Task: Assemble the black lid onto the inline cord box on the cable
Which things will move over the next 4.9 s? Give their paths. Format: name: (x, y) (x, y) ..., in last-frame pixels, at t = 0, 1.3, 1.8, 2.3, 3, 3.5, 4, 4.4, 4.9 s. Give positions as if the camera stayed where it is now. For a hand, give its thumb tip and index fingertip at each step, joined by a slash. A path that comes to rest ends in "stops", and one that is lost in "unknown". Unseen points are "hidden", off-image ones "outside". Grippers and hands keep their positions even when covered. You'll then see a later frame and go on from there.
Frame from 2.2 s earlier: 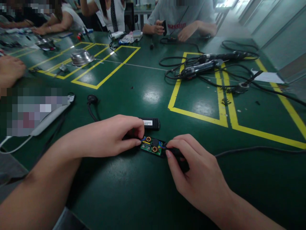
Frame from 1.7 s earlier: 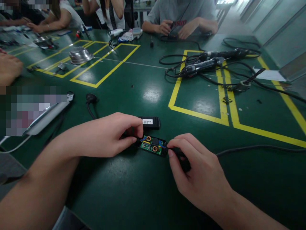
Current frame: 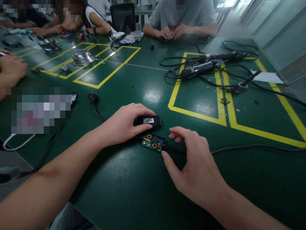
black lid with white label: (149, 121) (153, 141) (149, 121) (148, 121) (148, 121) (148, 121) (151, 127) (153, 144) (154, 143)
inline cord box with circuit board and cable: (153, 142) (153, 147) (152, 143) (152, 144) (153, 144) (153, 143) (153, 145) (153, 150) (154, 149)
left hand: (151, 127)/(155, 119) (152, 148)/(159, 141) (147, 126)/(146, 124) (140, 143)/(139, 143) (136, 140)/(135, 143) (140, 137)/(139, 142) (146, 132)/(157, 126) (147, 149)/(158, 145) (149, 149)/(159, 144)
right hand: (168, 149)/(168, 133) (162, 148)/(163, 140) (167, 147)/(166, 151) (167, 147)/(164, 150) (170, 146)/(167, 154) (171, 147)/(167, 156) (173, 153)/(170, 136) (164, 153)/(162, 144) (164, 152)/(163, 145)

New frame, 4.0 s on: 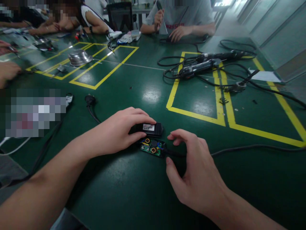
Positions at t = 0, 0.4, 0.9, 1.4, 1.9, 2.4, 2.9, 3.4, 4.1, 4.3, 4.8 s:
black lid with white label: (150, 128) (152, 146) (152, 145) (146, 125) (147, 124) (147, 124) (147, 124) (146, 123) (152, 145) (152, 146) (153, 137)
left hand: (145, 134)/(155, 128) (145, 151)/(157, 147) (148, 152)/(157, 146) (144, 130)/(147, 126) (138, 144)/(136, 145) (135, 143)/(134, 145) (135, 142)/(134, 145) (145, 130)/(148, 127) (149, 152)/(157, 144) (148, 152)/(156, 145) (153, 146)/(158, 135)
right hand: (172, 155)/(169, 138) (163, 155)/(161, 145) (163, 154)/(161, 147) (167, 151)/(166, 154) (167, 150)/(164, 154) (171, 150)/(166, 154) (171, 149)/(169, 159) (171, 150)/(166, 152) (162, 155)/(163, 147) (163, 153)/(163, 146) (164, 153)/(166, 139)

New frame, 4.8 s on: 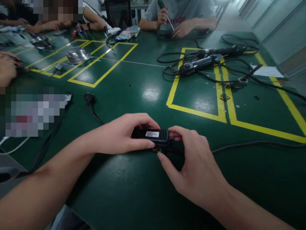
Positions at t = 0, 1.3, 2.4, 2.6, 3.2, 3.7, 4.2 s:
black lid with white label: (153, 135) (149, 121) (149, 121) (149, 121) (149, 121) (154, 126) (151, 141)
left hand: (153, 144)/(158, 133) (136, 138)/(133, 140) (134, 137)/(136, 141) (135, 137)/(136, 141) (145, 123)/(149, 118) (148, 132)/(153, 123) (147, 145)/(153, 139)
right hand: (164, 151)/(166, 137) (174, 147)/(170, 150) (174, 147)/(169, 153) (174, 146)/(169, 152) (171, 146)/(166, 151) (173, 147)/(169, 143) (164, 149)/(161, 139)

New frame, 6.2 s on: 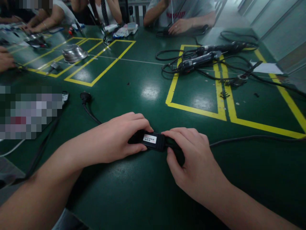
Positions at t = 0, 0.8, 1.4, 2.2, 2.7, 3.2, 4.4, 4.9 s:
black lid with white label: (151, 140) (151, 140) (150, 139) (150, 140) (150, 139) (150, 140) (150, 139) (148, 120)
left hand: (144, 145)/(151, 137) (144, 145)/(151, 137) (144, 145)/(150, 137) (142, 145)/(149, 136) (143, 146)/(149, 136) (142, 145)/(148, 136) (143, 145)/(148, 136) (145, 129)/(148, 120)
right hand: (171, 147)/(161, 138) (172, 148)/(169, 150) stops

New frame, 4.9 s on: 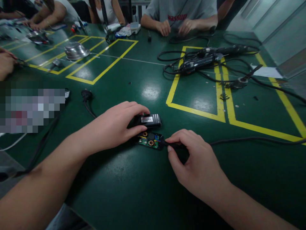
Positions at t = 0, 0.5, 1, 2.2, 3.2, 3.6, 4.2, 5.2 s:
black lid with white label: (148, 119) (147, 120) (147, 120) (146, 119) (148, 141) (149, 142) (145, 117) (145, 118)
inline cord box with circuit board and cable: (150, 140) (148, 139) (149, 141) (149, 142) (148, 148) (149, 149) (148, 143) (150, 141)
left hand: (145, 128)/(148, 120) (137, 138)/(133, 136) (136, 140)/(134, 140) (142, 125)/(149, 115) (142, 146)/(153, 140) (143, 147)/(152, 142) (143, 124)/(143, 117) (134, 137)/(135, 139)
right hand: (172, 147)/(168, 148) (164, 146)/(160, 143) (167, 145)/(163, 145) (168, 148)/(163, 143) (160, 150)/(158, 140) (160, 150)/(157, 142) (166, 148)/(166, 147) (171, 145)/(165, 145)

